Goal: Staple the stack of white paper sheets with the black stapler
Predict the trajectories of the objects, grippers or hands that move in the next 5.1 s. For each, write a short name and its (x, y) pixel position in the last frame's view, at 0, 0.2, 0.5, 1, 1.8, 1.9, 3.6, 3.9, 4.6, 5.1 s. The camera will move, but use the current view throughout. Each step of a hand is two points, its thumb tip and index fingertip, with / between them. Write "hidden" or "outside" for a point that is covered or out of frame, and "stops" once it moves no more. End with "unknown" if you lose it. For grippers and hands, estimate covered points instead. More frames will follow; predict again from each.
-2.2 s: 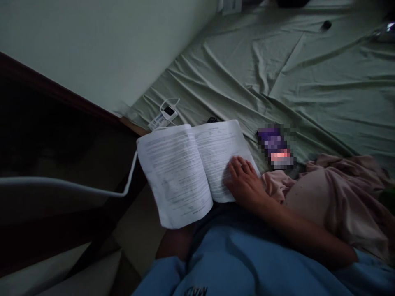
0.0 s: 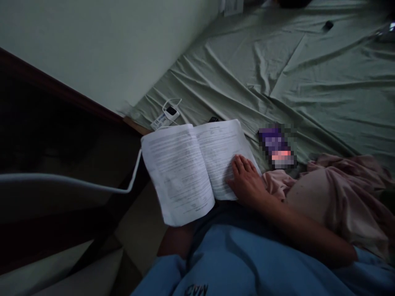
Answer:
stack of white paper sheets: (199, 169) (198, 168) (197, 173) (213, 186) (220, 192) (220, 191) (215, 194) (221, 193) (222, 188) (219, 186)
right hand: (229, 180)/(232, 162) (229, 180)/(231, 162) (232, 174)/(230, 163) (250, 156)/(248, 152) (212, 144)/(211, 147) (210, 143)/(211, 147) (194, 149)/(200, 152) (208, 145)/(213, 149) (211, 141)/(215, 143) (214, 139)/(216, 138)

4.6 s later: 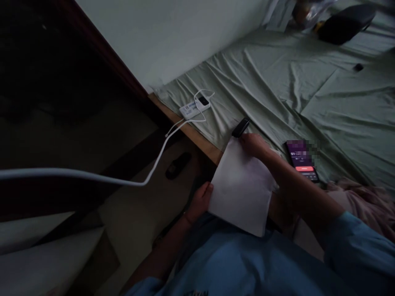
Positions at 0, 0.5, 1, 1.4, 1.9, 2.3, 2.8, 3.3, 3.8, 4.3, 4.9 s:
left hand: (213, 185)/(214, 192) (211, 183)/(210, 192) (212, 180)/(213, 186) (220, 168)/(220, 175) (226, 170)/(222, 175) (226, 171)/(221, 176) (226, 172)/(220, 177) (225, 168)/(220, 176) (223, 167)/(220, 175) (223, 171)/(222, 179) (222, 171)/(225, 177)
right hand: (240, 140)/(241, 143) (246, 138)/(245, 138) (275, 175)/(279, 186) (273, 172)/(273, 179) (274, 171)/(271, 169) (276, 167)/(273, 169) (273, 165)/(271, 168) (275, 166)/(275, 168) (274, 165)/(273, 165) (256, 146)/(252, 146) (245, 140)/(243, 144)

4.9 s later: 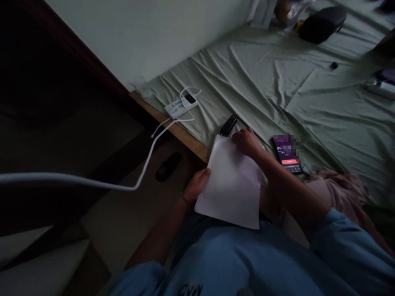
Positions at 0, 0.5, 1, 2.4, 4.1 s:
stack of white paper sheets: (230, 183) (232, 182) (229, 183) (222, 183) (241, 160)
left hand: (212, 169)/(216, 175) (214, 165)/(216, 173) (213, 167)/(215, 174) (208, 164)/(209, 173) (220, 154)/(218, 156)
right hand: (234, 137)/(233, 141) (231, 135)/(233, 137) (227, 135)/(231, 138) (236, 135)/(229, 128) (266, 162)/(262, 168)

